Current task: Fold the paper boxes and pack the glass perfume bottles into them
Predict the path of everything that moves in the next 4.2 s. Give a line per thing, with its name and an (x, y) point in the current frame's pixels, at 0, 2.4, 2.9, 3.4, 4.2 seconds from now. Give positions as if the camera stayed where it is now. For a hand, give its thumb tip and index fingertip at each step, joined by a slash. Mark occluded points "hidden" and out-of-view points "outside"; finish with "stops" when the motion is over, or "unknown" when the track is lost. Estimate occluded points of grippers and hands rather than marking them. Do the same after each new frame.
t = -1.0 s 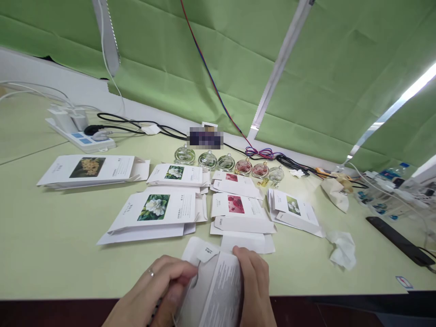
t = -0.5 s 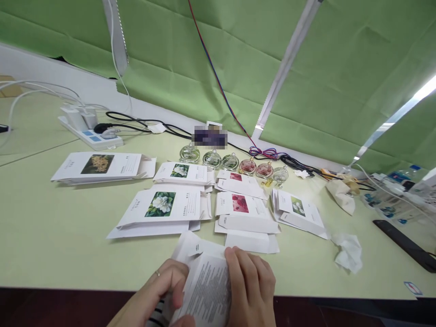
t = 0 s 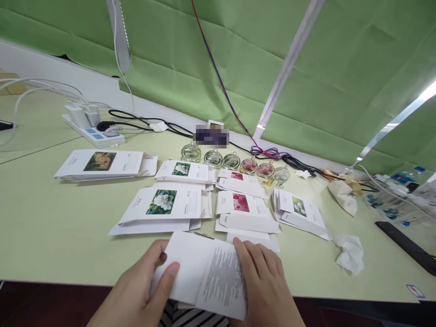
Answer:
large white box with white blossoms on green picture: (206, 272) (324, 244) stops
white cardboard insert: hidden (200, 259) (200, 275) (200, 296) (200, 296)
gold perfume cap: hidden hidden (191, 254) (194, 255) (205, 196)
right hand: (242, 301)/(231, 241) (209, 280)/(222, 228) unknown

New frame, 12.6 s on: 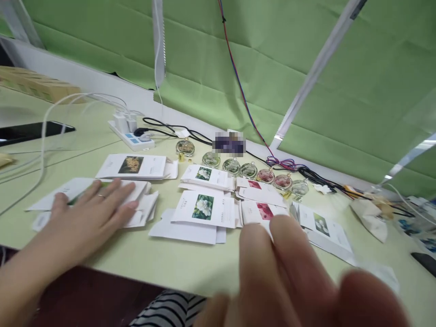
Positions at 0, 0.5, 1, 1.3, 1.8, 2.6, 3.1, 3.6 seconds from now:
large white box with white blossoms on green picture: (95, 200) (127, 193) stops
white box with orange flower picture: (135, 166) (166, 206) (202, 252) (230, 288) (240, 277) (239, 282) (239, 282) (224, 283)

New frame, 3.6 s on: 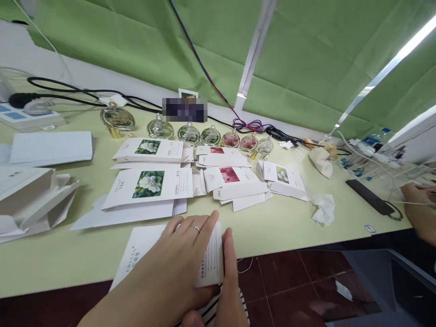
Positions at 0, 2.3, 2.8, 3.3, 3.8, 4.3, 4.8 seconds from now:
large round glass perfume bottle: (118, 119) hidden (167, 134) (202, 247) (201, 245) (201, 240) (200, 239)
white box with orange flower picture: (181, 259) (288, 211) stops
small rose-gold spray nozzle: (131, 134) hidden hidden hidden (126, 123) (204, 232) (203, 228)

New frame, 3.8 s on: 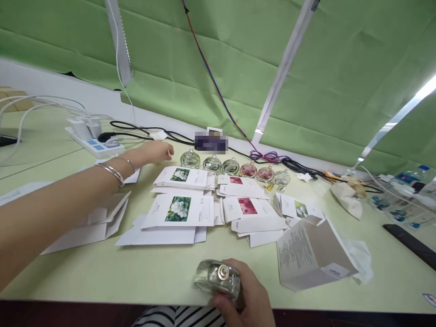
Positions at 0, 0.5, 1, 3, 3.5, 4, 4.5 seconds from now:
large round glass perfume bottle: (218, 280) (218, 274) (219, 272) (220, 267) (217, 269) stops
small rose-gold spray nozzle: (170, 154) (227, 263) (226, 259) (224, 258) (222, 262) stops
left hand: (182, 154)/(178, 151) (224, 257)/(238, 276) (222, 255)/(243, 247) (213, 268)/(233, 237) (213, 270)/(215, 250) stops
right hand: (215, 297)/(218, 267) (217, 280)/(218, 259) (217, 280)/(219, 260) (250, 297)/(250, 273) (222, 279)/(221, 250) stops

